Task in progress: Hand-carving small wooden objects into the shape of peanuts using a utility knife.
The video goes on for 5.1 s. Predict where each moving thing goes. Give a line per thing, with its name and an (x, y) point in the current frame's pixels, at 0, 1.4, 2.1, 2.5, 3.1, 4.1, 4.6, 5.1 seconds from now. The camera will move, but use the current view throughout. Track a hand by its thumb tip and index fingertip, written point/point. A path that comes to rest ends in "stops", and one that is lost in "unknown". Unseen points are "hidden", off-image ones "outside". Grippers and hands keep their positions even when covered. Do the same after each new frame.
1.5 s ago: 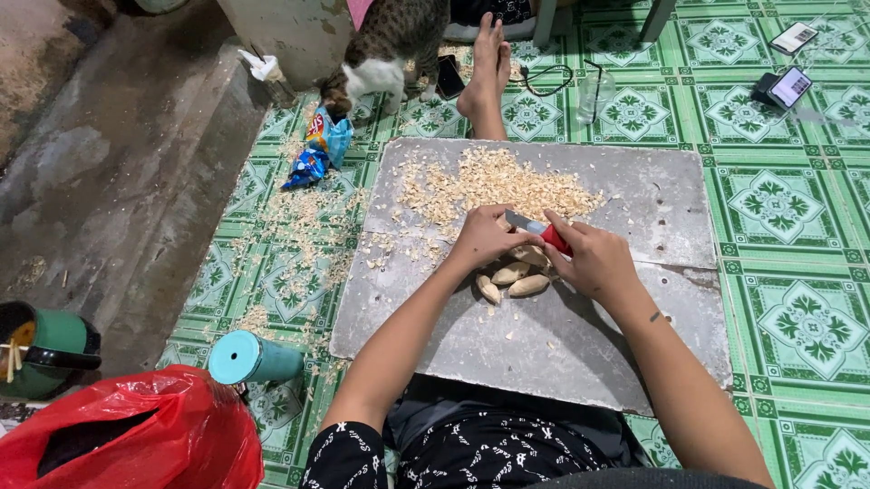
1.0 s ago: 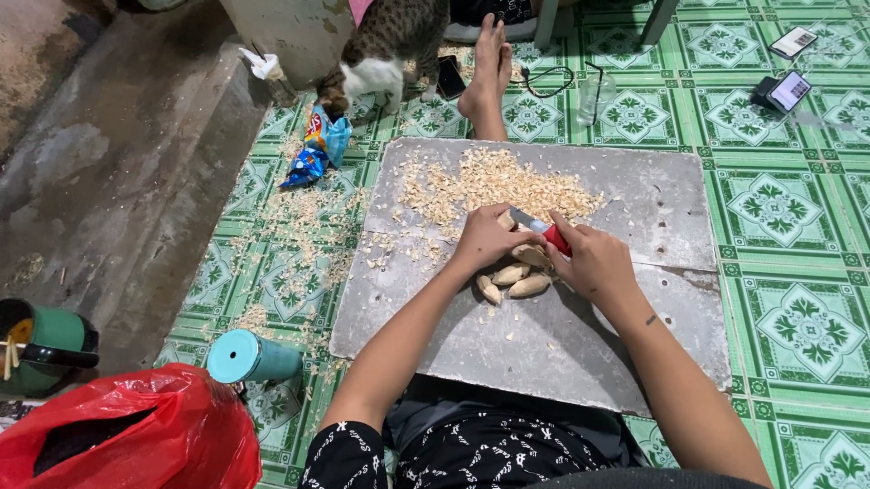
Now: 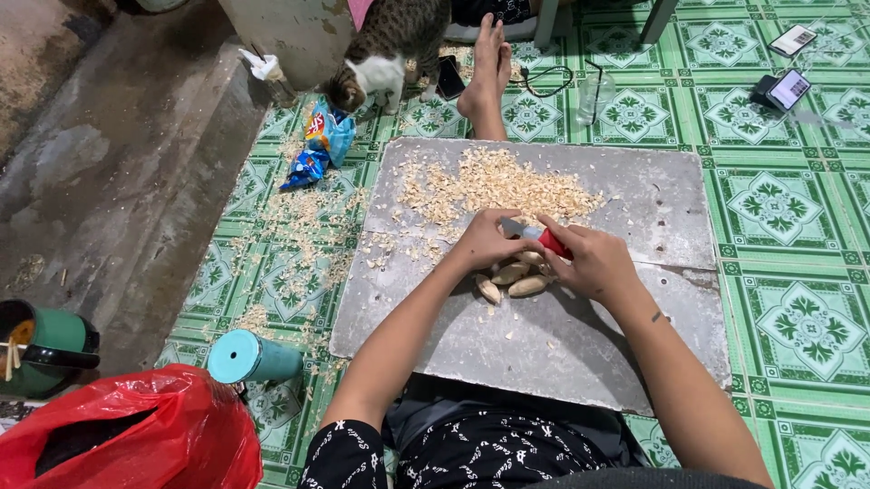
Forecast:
red utility knife: (546, 239) (550, 232) (548, 236) (548, 240) (545, 243) (549, 244) (553, 232) (602, 196)
left hand: (537, 249)/(517, 238) (542, 244)/(517, 238) (541, 246)/(515, 246) (540, 250)/(521, 239) (539, 254)/(515, 248) (548, 255)/(524, 253) (544, 245)/(518, 243) (529, 219)/(508, 232)
right hand: (546, 252)/(540, 215) (549, 245)/(545, 209) (548, 251)/(546, 215) (544, 253)/(540, 221) (546, 257)/(539, 224) (545, 256)/(536, 225) (551, 246)/(547, 213) (590, 207)/(598, 189)

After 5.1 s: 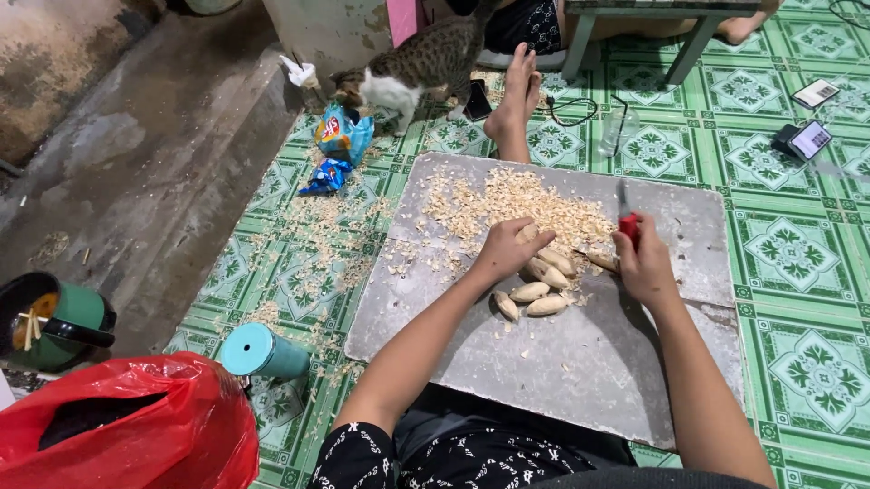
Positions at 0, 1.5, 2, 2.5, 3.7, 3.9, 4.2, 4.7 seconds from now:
red utility knife: (627, 223) (439, 159) (427, 151) (496, 172) (669, 211) (666, 211) (664, 213) (614, 213)
peanut-shaped wooden piece: (527, 234) hidden hidden hidden hidden hidden (427, 411) (525, 207)
right hand: (614, 232)/(623, 216) (442, 165)/(448, 147) (435, 163)/(436, 141) (508, 191)/(502, 169) (670, 231)/(680, 204) (667, 232)/(677, 205) (664, 234)/(677, 203) (606, 234)/(624, 199)

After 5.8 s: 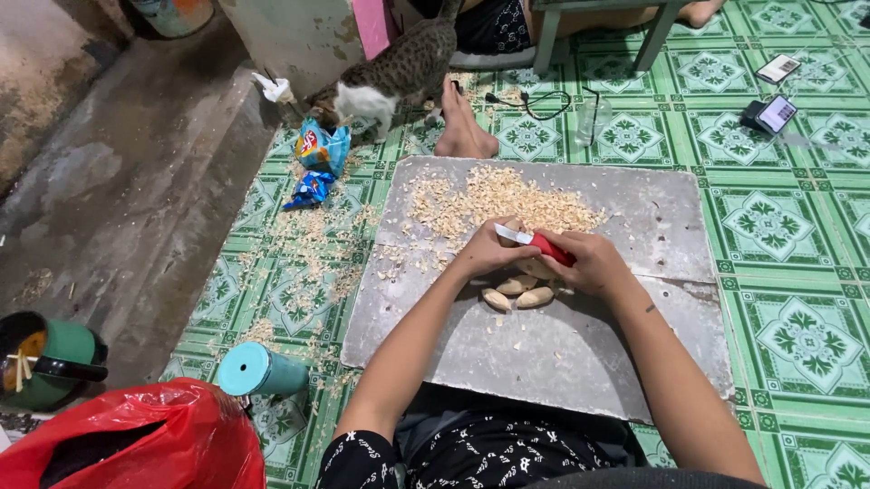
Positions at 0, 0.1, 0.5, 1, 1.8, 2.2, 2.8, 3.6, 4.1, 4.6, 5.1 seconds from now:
left hand: (544, 257)/(526, 246) (541, 258)/(523, 247) (539, 254)/(508, 248) (531, 235)/(501, 245) (540, 256)/(512, 252) (537, 245)/(509, 248) (535, 240)/(515, 238) (542, 262)/(525, 251) (541, 260)/(514, 257) (533, 239)/(509, 240) (536, 246)/(520, 236)

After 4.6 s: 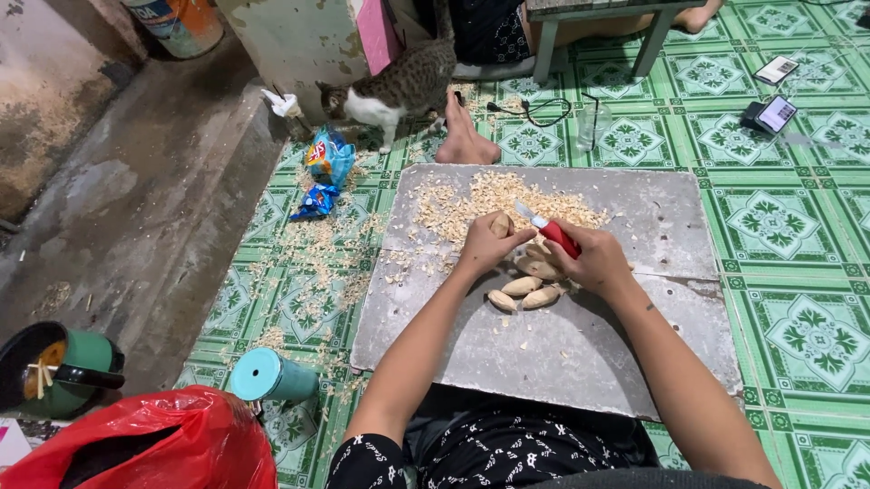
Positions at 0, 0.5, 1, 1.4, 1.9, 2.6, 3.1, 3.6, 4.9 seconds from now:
red utility knife: (552, 231) (549, 238) (541, 250) (543, 243) (548, 233) (541, 249) (549, 231) (541, 249) (580, 233)
peanut-shaped wooden piece: (500, 225) (508, 231) (517, 233) (511, 226) (501, 222) (518, 231) (504, 226) (518, 232) (500, 239)
left hand: (534, 237)/(511, 240) (537, 244)/(521, 235) (543, 265)/(526, 247) (543, 257)/(517, 244) (541, 241)/(512, 236) (544, 264)/(524, 246) (538, 245)/(510, 242) (545, 263)/(515, 248) (512, 241)/(503, 233)
right hand: (550, 246)/(552, 222) (544, 253)/(545, 227) (545, 263)/(538, 239) (547, 257)/(543, 232) (548, 247)/(551, 223) (546, 262)/(540, 238) (547, 249)/(551, 224) (544, 261)/(541, 237) (585, 243)/(597, 229)

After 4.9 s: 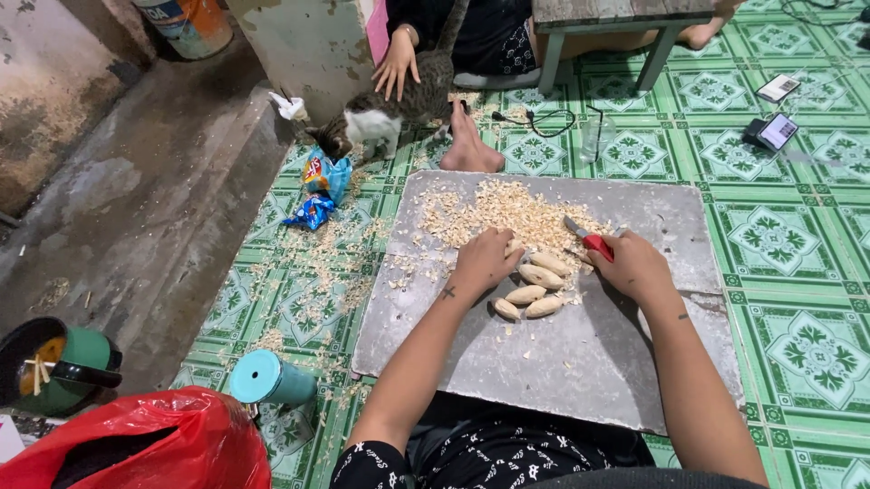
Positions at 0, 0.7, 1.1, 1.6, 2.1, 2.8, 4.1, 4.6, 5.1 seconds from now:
red utility knife: (594, 243) (558, 125) stops
peanut-shaped wooden piece: (511, 247) (476, 137) stops
low gray table: (549, 285) (549, 285) (550, 286) (549, 259) (540, 206) (516, 156) stops
left hand: (519, 250)/(509, 242) (441, 294)/(436, 280) (412, 321)/(405, 319) (407, 294)/(406, 298) (407, 238)/(409, 249) (405, 189)/(407, 202) (401, 183)/(398, 197) (398, 184)/(394, 196) (397, 184)/(385, 182)
right hand: (591, 254)/(603, 241) (687, 384)/(700, 345) (711, 382)/(712, 366) (702, 338)/(698, 331) (673, 269)/(673, 264) (637, 196)/(636, 194) (618, 188)/(618, 175) stops

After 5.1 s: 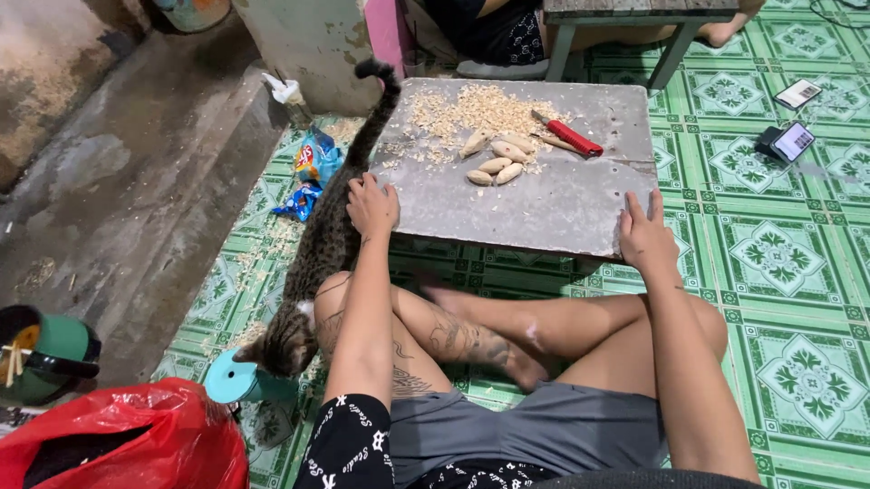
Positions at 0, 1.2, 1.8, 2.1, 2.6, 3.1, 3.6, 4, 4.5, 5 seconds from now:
red utility knife: (568, 136) (568, 136) (568, 136) (568, 136) (553, 129) (554, 111) (542, 124) (538, 137) (542, 145) (546, 145)
peanut-shaped wooden piece: (474, 143) (474, 143) (474, 143) (474, 143) (498, 136) (522, 129) (512, 134) (516, 127) (519, 139) (518, 142)
low gray table: (514, 160) (505, 149) (511, 133) stops
left hand: (387, 186)/(375, 183) (301, 221)/(268, 204) (377, 204)/(366, 195) (473, 178)/(469, 164) (516, 164)/(514, 160) (526, 155)/(522, 148) (525, 159)/(527, 147) (540, 171)/(525, 168) (543, 183)/(530, 177) (544, 179)/(519, 180)
right hand: (624, 213)/(630, 196) (632, 253)/(643, 231) (621, 255)/(634, 233) (589, 224)/(598, 200) (562, 155)/(565, 142) (557, 146)/(565, 126) (543, 165)/(544, 143) (540, 181)/(537, 158) (544, 190)/(539, 167) (548, 190)/(544, 168)

